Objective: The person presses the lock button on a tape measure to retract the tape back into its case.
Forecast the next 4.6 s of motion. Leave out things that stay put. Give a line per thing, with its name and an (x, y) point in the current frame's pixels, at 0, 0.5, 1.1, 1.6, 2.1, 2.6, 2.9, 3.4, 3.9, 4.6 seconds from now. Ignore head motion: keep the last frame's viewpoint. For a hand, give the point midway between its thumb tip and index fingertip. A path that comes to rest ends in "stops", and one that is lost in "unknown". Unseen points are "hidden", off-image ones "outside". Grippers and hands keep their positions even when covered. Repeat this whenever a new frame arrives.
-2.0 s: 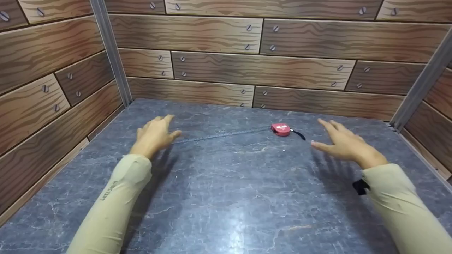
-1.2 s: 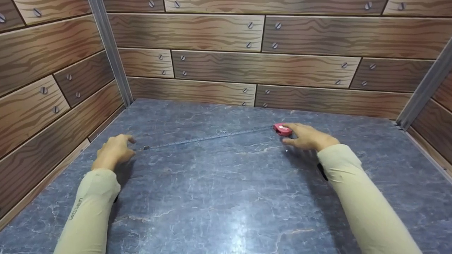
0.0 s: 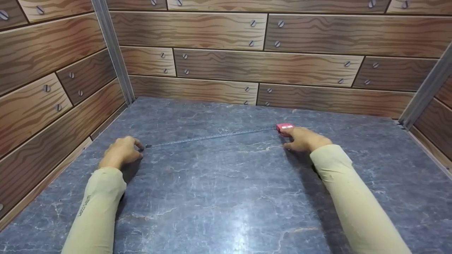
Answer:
red tape measure: (285, 128) (285, 129) (289, 136) (301, 146) (321, 160) (340, 179) (340, 177) (340, 176) (361, 169) (370, 168)
left hand: (152, 155) (154, 153) (158, 151) (166, 152) (173, 153) (182, 155) (180, 155) (179, 156) (178, 141) (167, 128)
right hand: (288, 142) (290, 144) (293, 145) (306, 153) (329, 170) (336, 177) (334, 180) (337, 181) (352, 176) (358, 174)

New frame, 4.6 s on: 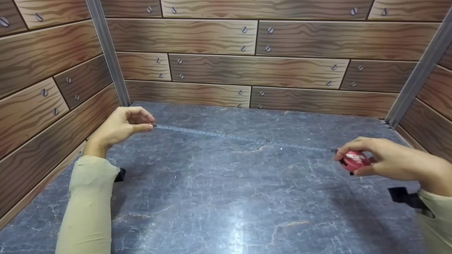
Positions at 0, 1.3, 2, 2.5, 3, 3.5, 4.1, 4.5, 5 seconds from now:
red tape measure: (355, 162) (353, 155) (348, 150) (347, 151) (345, 151) (345, 152) (345, 151) (344, 152) (342, 153)
left hand: (163, 129) (161, 130) (165, 131) (169, 133) (173, 134) (176, 135) (181, 137) (183, 137) (187, 138)
right hand: (345, 169) (343, 162) (342, 152) (341, 153) (339, 154) stops

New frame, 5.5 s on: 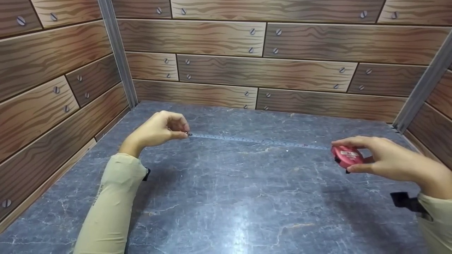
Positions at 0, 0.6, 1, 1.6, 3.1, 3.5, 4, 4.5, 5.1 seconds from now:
red tape measure: (347, 157) (345, 158) (344, 157) (343, 158) (340, 160) stops
left hand: (195, 139) (198, 141) (200, 142) (203, 144) (210, 147) (211, 148) stops
right hand: (342, 159) (340, 159) (339, 160) (338, 160) (335, 162) stops

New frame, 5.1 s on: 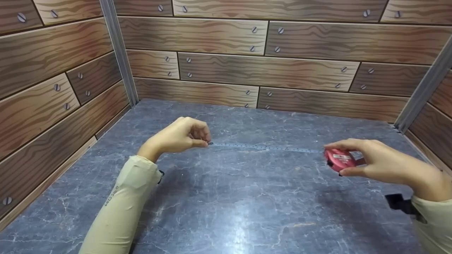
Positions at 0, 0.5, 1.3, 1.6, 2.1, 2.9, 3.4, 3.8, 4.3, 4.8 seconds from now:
red tape measure: (340, 160) (339, 160) (327, 157) (324, 158) (322, 156) (318, 156) (315, 155) (312, 155) (310, 155) (308, 155)
left hand: (215, 149) (215, 148) (218, 147) (220, 147) (222, 147) (227, 148) (231, 148) (233, 148) (235, 148) (238, 148)
right hand: (335, 163) (334, 163) (322, 160) (320, 160) (317, 160) (313, 159) (310, 159) (308, 159) (306, 158) (304, 159)

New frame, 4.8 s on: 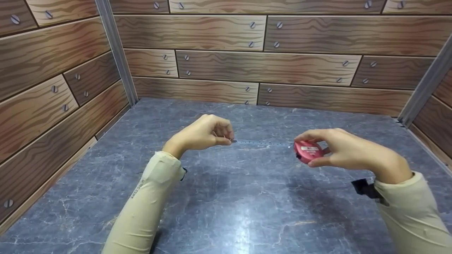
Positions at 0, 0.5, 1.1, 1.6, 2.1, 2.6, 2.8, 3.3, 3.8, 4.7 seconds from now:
red tape measure: (309, 152) (306, 154) (304, 153) (301, 154) (298, 154) (294, 155) (294, 155) (290, 156) (284, 158) (276, 162)
left hand: (237, 146) (240, 147) (244, 148) (246, 149) (249, 150) (251, 151) (252, 151) (254, 152) (257, 152) (260, 156)
right hand: (305, 156) (304, 159) (302, 158) (298, 159) (296, 160) (294, 162) (292, 162) (290, 163) (286, 165) (279, 169)

